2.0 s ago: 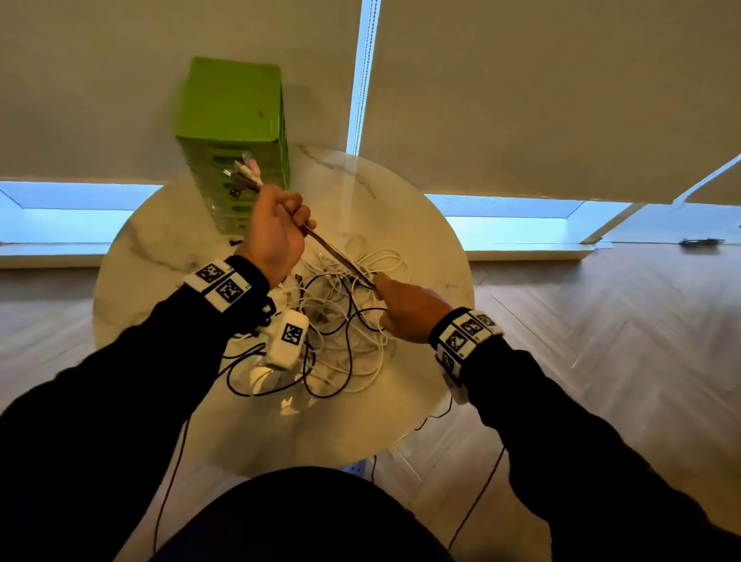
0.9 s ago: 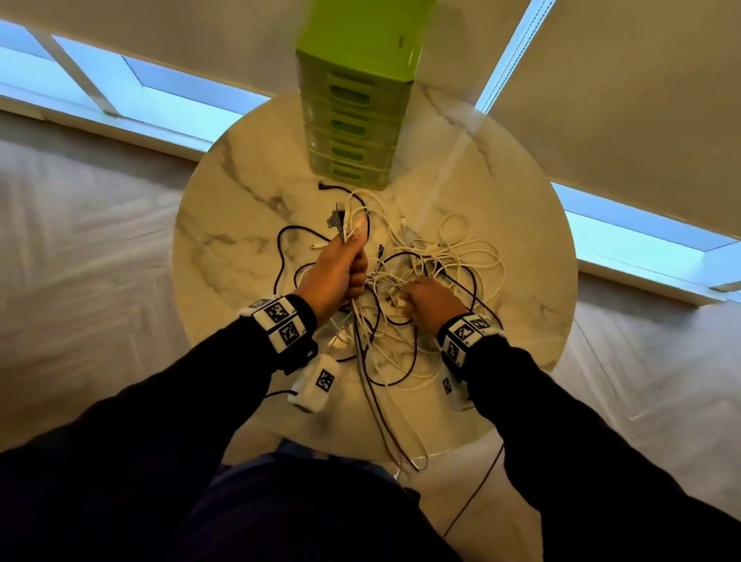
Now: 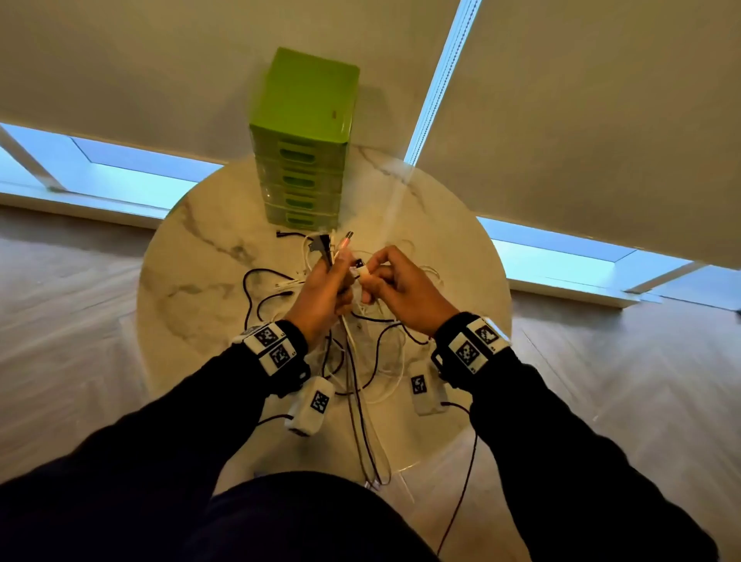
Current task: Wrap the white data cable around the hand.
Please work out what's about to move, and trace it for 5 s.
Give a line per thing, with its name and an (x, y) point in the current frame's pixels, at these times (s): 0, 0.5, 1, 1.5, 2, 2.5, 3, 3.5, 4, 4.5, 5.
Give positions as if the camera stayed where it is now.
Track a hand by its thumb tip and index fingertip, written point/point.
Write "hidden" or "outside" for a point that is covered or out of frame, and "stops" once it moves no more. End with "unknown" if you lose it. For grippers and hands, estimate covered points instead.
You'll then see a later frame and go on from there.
bundle of data cables: (345, 324) (332, 315) (339, 331) (328, 330) (262, 273) (314, 317) (264, 264) (317, 328) (283, 245) (336, 263) (333, 284)
white data cable: (362, 276) (355, 282) (352, 288) (347, 296) (342, 275) (339, 271) (336, 273) (351, 269) (356, 270) (393, 269) (376, 284)
left hand: (347, 247)/(356, 266) (342, 243)/(346, 241) (354, 264)/(356, 251) (326, 249)/(339, 235) (252, 181)/(268, 175) (323, 232)/(343, 230) (231, 160)/(251, 160) (344, 246)/(367, 264) (298, 206)/(297, 187) (357, 245)/(361, 246) (356, 268)/(364, 261)
right hand: (365, 277)/(370, 273) (368, 292)/(361, 303) (359, 283)/(351, 290) (347, 313)/(351, 336) (383, 299)/(388, 326) (343, 284)/(343, 307) (382, 309)/(388, 332) (345, 274)/(338, 284) (393, 305)/(395, 321) (403, 257)/(389, 263) (366, 295)/(363, 305)

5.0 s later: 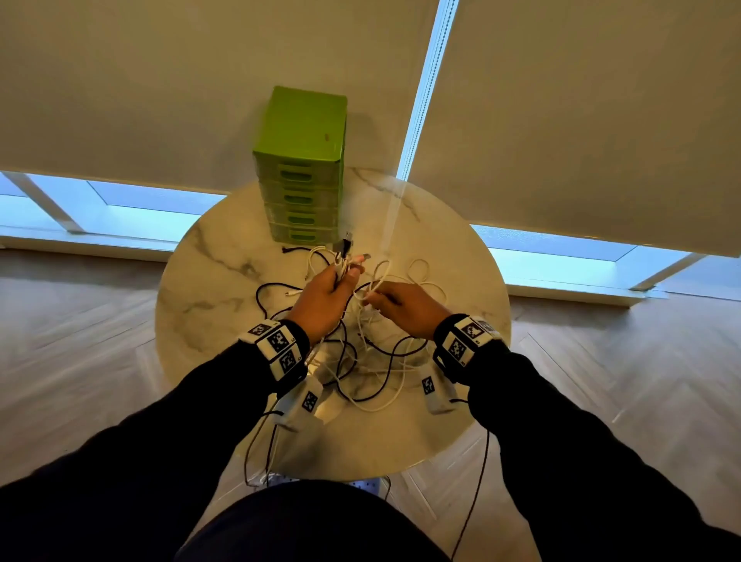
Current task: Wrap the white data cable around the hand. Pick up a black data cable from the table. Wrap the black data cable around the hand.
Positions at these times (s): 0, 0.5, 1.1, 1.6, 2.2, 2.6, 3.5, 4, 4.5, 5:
bundle of data cables: (336, 284) (298, 248) (396, 280) (444, 334) (464, 356) (464, 348) (443, 323) (442, 295) (388, 272) (347, 315)
white data cable: (375, 282) (350, 284) (444, 270) (503, 373) (531, 378) (491, 346) (532, 375) hidden hidden hidden
left hand: (356, 267)/(363, 262) (312, 224)/(323, 226) (422, 259)/(427, 253) (485, 291)/(484, 303) (494, 296)/(503, 315) (493, 288)/(503, 308) (461, 259)/(467, 282) (448, 251)/(434, 241) (360, 181)/(376, 204) (340, 244)/(337, 270)
right hand: (367, 293)/(366, 304) (377, 327)/(388, 347) (417, 293)/(414, 293) (503, 401)/(538, 358) (551, 408)/(549, 388) (469, 350)/(469, 337) (528, 399)/(520, 360) (436, 357)/(459, 366) (384, 354)/(388, 333) (424, 297)/(422, 303)

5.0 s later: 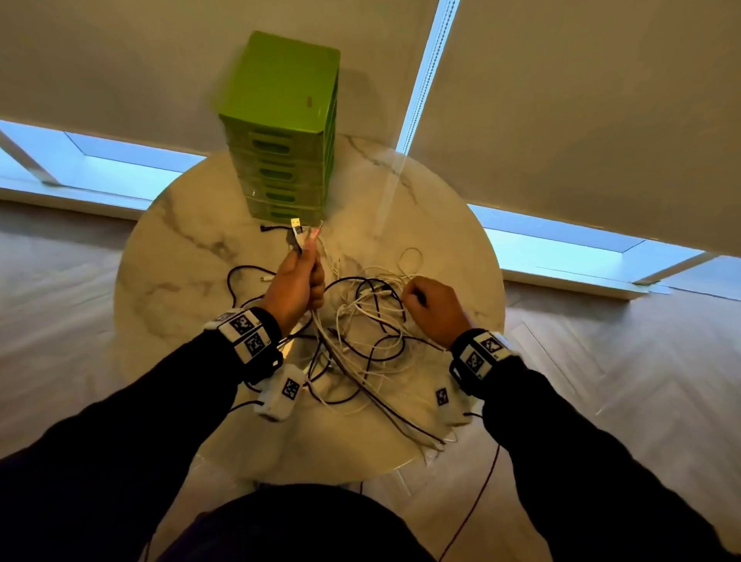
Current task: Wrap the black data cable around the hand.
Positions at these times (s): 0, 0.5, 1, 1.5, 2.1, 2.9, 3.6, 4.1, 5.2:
bundle of data cables: (316, 319) (338, 329) (351, 321) (331, 329) (301, 332) (307, 349) (257, 307) (286, 324) (279, 318)
white data cable: (376, 307) (392, 309) (440, 179) (359, 284) (329, 280) (326, 301) (335, 284) (297, 292) (296, 285)
black data cable: (376, 319) (376, 319) (400, 274) (363, 286) stops
left hand: (312, 236)/(307, 267) (345, 252)/(358, 272) (367, 256)/(361, 266) (343, 266)/(350, 261) (306, 258)/(316, 273) (308, 269)/(327, 269) (257, 211)/(280, 216) (282, 239)/(290, 268) (289, 229)/(297, 247)
right hand: (408, 298)/(405, 304) (405, 329)/(403, 321) (464, 163)/(460, 158) (360, 281)/(367, 277) (337, 289)/(325, 294) (319, 302)/(330, 301) (358, 316)/(366, 340) (294, 305)/(300, 325) (298, 297)/(302, 315)

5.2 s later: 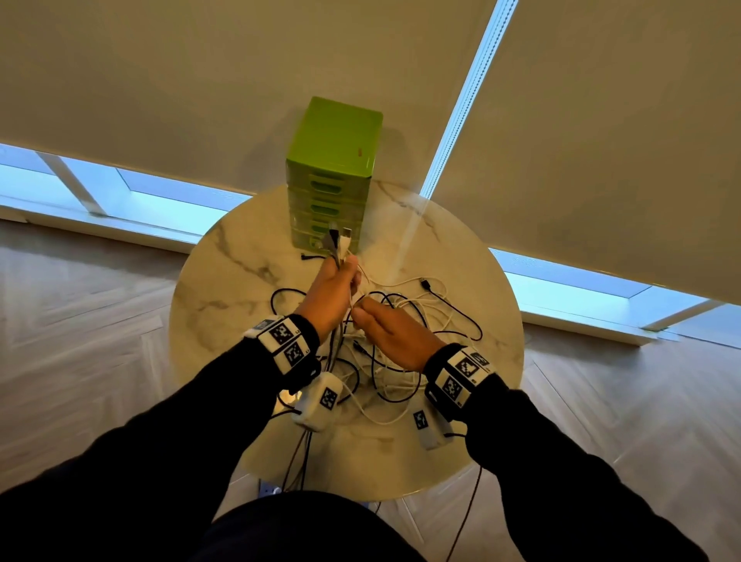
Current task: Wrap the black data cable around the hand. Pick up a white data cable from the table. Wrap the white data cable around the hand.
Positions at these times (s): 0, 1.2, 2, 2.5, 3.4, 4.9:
bundle of data cables: (337, 330) (486, 393) (486, 385) (489, 398) (503, 395) (404, 327)
white data cable: (353, 301) (496, 400) (555, 383) (554, 426) (506, 426) hidden
black data cable: (399, 307) (399, 307) (399, 307) (399, 307) (399, 307) (421, 337)
left hand: (351, 254)/(356, 269) (539, 348)/(536, 310) (511, 327)/(519, 344) (517, 342)/(521, 364) (536, 337)/(535, 360) (411, 271)/(406, 284)
right hand: (356, 311)/(358, 328) (477, 430)/(480, 402) (509, 411)/(533, 378) (527, 441)/(546, 376) (475, 425)/(502, 360) (451, 312)/(453, 298)

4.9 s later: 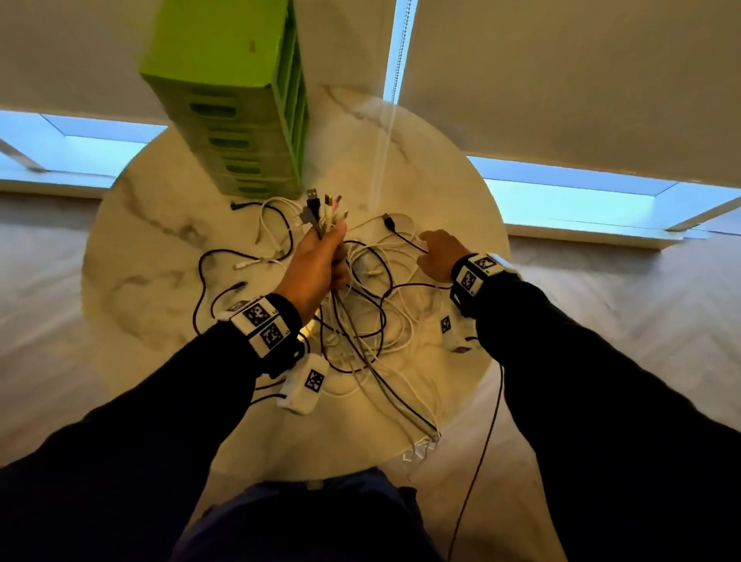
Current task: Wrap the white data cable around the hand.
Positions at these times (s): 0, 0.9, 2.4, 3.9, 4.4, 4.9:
bundle of data cables: (336, 299) (341, 297) (256, 307) (244, 305) (245, 289) (232, 294)
black data cable: (384, 290) (349, 305) (286, 288) (292, 239) (304, 268) (297, 280)
left hand: (341, 223)/(332, 243) (333, 222)/(344, 245) (245, 217)/(261, 249) (245, 191)/(246, 233) (252, 192)/(249, 212) (235, 185)/(231, 207)
right hand: (417, 257)/(422, 237) (341, 268)/(334, 265) (283, 242)/(291, 266) (293, 211)/(313, 245) (339, 291)/(351, 308) (357, 262)/(362, 279)

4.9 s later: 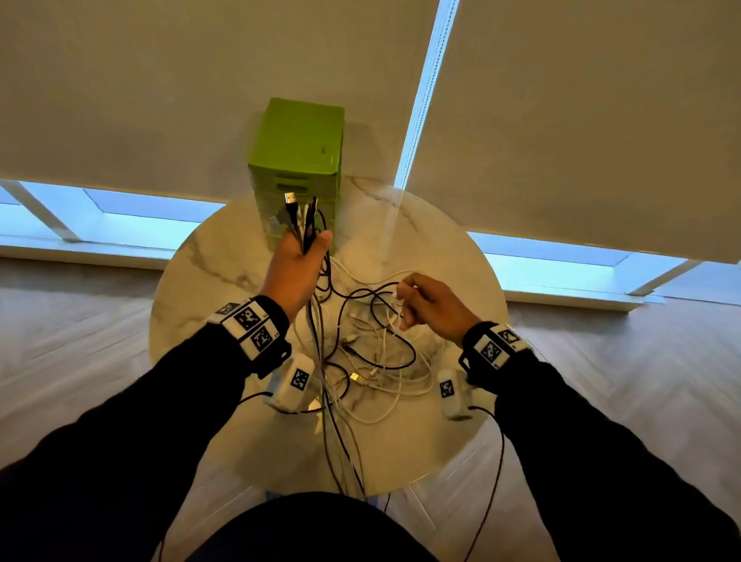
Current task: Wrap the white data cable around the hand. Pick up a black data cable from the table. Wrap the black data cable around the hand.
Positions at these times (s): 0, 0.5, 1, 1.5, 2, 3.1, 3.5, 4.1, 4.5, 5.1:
bundle of data cables: (315, 307) (409, 318) (515, 376) (525, 367) (539, 373) (561, 364) (567, 374) (590, 378) (568, 373) (633, 362)
black data cable: (365, 295) (444, 327) (545, 371) (578, 382) (541, 397) (546, 444) (554, 442) (560, 445) (554, 446) (573, 423)
left hand: (326, 230)/(322, 244) (443, 253)/(430, 266) (560, 331)/(547, 342) (556, 328)/(558, 332) (583, 347)/(584, 345) (603, 345)/(577, 348) (608, 349)/(606, 329) (620, 344)/(643, 312) (592, 330)/(593, 321) (578, 407)/(584, 403)
right hand: (402, 288)/(404, 302) (492, 334)/(490, 352) (523, 384)/(510, 393) (581, 458)/(575, 462) (524, 392)/(529, 364) (560, 358)/(545, 347) (584, 355)/(551, 370) (614, 349)/(581, 378) (577, 351)/(553, 374) (624, 373)/(616, 388)

